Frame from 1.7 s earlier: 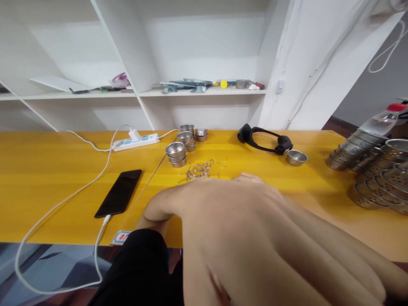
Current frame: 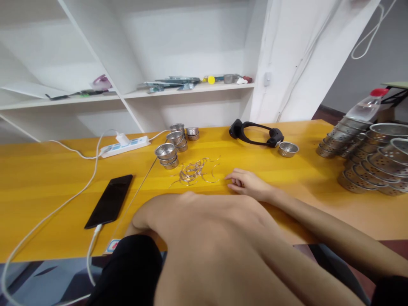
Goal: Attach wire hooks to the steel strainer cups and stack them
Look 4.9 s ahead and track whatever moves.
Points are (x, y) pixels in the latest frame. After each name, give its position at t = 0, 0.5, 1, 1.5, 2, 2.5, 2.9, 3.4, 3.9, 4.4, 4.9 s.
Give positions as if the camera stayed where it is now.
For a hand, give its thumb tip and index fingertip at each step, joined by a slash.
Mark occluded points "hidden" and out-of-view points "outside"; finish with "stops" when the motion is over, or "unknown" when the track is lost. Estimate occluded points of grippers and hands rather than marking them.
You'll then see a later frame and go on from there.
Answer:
right hand: (229, 185)/(224, 182) (228, 185)/(224, 182) (245, 159)/(239, 165) (245, 172)/(237, 174) (248, 184)/(242, 182) (246, 186)/(239, 182) (243, 183)/(235, 183) (243, 181)/(234, 181) (245, 181)/(235, 181) (241, 171)/(236, 172) (236, 168)/(238, 170)

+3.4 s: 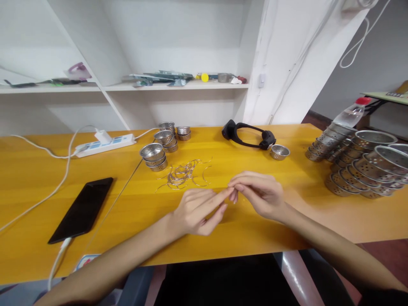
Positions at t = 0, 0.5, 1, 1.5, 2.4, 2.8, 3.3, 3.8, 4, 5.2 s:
left hand: (222, 205)/(235, 188) (224, 206)/(236, 188) (227, 198)/(235, 175) (223, 193)/(230, 172) (224, 195)/(233, 175) (224, 196)/(233, 173) (222, 194)/(232, 181) (221, 195)/(234, 182) (222, 196)/(235, 183) (222, 193)/(235, 175)
right hand: (237, 187)/(227, 187) (239, 187)/(228, 187) (235, 176)/(229, 176) (230, 172)/(232, 174) (230, 175)/(232, 183) (233, 172)/(231, 180) (234, 181)/(233, 182) (236, 183)/(235, 181) (236, 184)/(235, 182) (249, 153)/(247, 156)

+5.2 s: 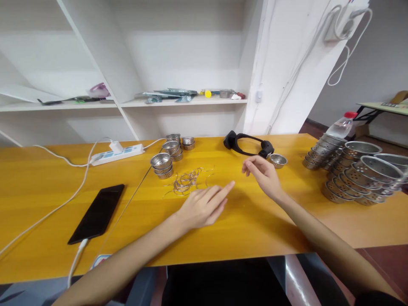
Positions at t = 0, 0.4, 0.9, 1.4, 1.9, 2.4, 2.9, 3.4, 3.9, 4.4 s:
small steel strainer cup: (277, 161) (277, 161) (277, 161) (271, 157) (254, 166) (235, 173) (227, 179) stops
left hand: (223, 198)/(234, 181) (222, 196)/(231, 177) (220, 195)/(228, 180) (221, 197)/(227, 186) (201, 177)/(201, 176) (203, 179)/(204, 180) (208, 190)/(209, 186) (208, 192)/(206, 193) (210, 194)/(207, 194) (209, 191)/(207, 191)
right hand: (247, 162)/(246, 165) (261, 155)/(257, 153) (269, 156)/(264, 151) (265, 159)/(269, 155) (251, 167)/(248, 164) (232, 180)/(224, 175) (226, 185)/(218, 180) stops

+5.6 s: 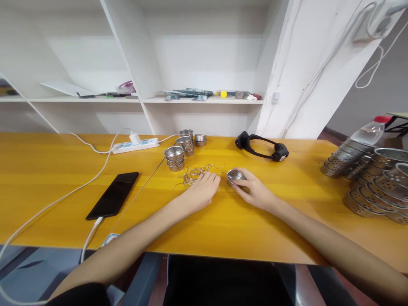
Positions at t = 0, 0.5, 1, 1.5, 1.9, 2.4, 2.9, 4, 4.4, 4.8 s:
left hand: (207, 188)/(215, 189) (215, 188)/(220, 189) (222, 193)/(224, 190) (221, 194)/(222, 192) (219, 191)/(220, 191) (213, 187)/(218, 188) (216, 187)/(216, 187) (218, 185)/(215, 185) (213, 187)/(212, 190) (209, 189)/(210, 190)

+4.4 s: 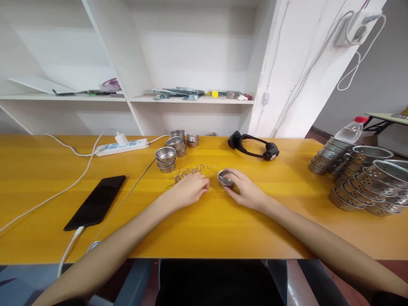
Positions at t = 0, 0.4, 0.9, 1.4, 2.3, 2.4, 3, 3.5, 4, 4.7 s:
small steel strainer cup: (226, 178) (226, 179) (223, 182) (221, 189) (222, 191) (222, 191) (222, 188) stops
thin wire hook: hidden hidden (212, 176) (222, 181) (223, 183) (224, 183) (229, 179) (230, 179) (229, 180) (226, 182)
left hand: (206, 188)/(205, 191) (202, 189)/(203, 191) (206, 183)/(206, 185) (218, 185)/(220, 186) (220, 183)/(222, 181) (221, 185)/(222, 182) (226, 200)/(224, 178) (225, 197)/(225, 173) (225, 198)/(227, 176) (225, 199)/(226, 177)
right hand: (226, 187)/(221, 180) (226, 188)/(220, 182) (224, 192)/(218, 177) (226, 186)/(219, 184) (225, 185)/(220, 186) (225, 184)/(221, 187) (230, 176)/(231, 182) (231, 175)/(234, 187) (230, 176)/(233, 191) (228, 181)/(226, 191)

